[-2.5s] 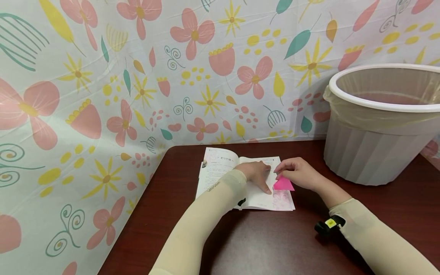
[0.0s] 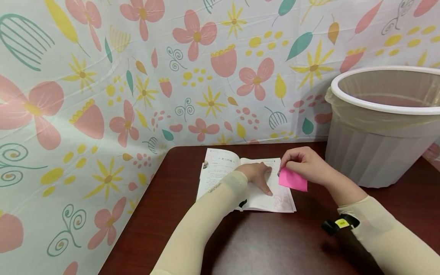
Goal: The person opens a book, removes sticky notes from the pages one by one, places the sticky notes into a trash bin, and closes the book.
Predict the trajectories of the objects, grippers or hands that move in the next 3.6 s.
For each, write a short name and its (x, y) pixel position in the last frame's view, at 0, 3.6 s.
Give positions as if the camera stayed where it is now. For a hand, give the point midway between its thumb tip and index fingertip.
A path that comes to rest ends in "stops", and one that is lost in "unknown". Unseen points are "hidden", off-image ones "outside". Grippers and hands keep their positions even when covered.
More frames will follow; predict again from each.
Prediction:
right hand: (290, 165) (356, 41)

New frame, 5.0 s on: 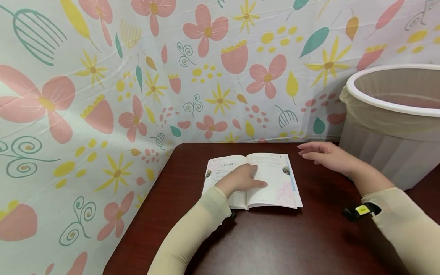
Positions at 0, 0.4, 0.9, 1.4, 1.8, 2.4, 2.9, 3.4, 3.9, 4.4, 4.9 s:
paperback book: (250, 182) (257, 182) (263, 182) (264, 181) (263, 180) (255, 178) (247, 178) (241, 175) (237, 178) (237, 181) (244, 182)
left hand: (269, 174) (276, 175) (282, 175) (281, 175) (278, 172) (273, 161) (258, 152) (243, 150) (224, 151) (224, 155) (232, 159)
right hand: (307, 151) (308, 163) (310, 165) (310, 165) (309, 160) (283, 150) (261, 154) (249, 168) (246, 180) (248, 187) (253, 186)

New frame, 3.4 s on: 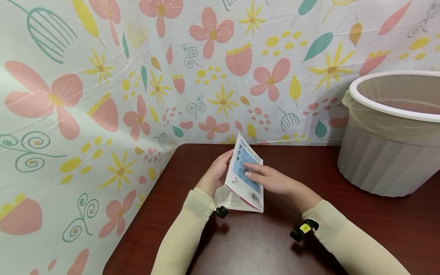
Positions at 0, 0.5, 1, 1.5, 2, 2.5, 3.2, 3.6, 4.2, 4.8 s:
left hand: (246, 152) (227, 152) (226, 156) (234, 160) (239, 159) (246, 165) stops
right hand: (251, 169) (248, 181) (250, 188) (255, 187) (263, 176) (270, 172) (269, 171) (272, 165) (271, 160) (268, 165)

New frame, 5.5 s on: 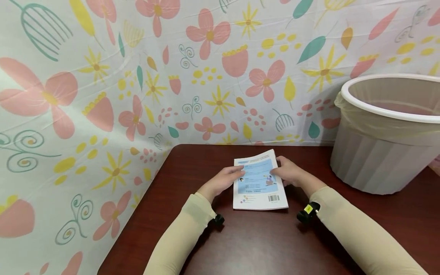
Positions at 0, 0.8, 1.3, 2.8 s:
paperback book: (259, 180) (295, 174) (297, 171) (255, 188)
left hand: (252, 169) (285, 169) (296, 174) (222, 163)
right hand: (279, 165) (307, 147) (297, 139) (243, 163)

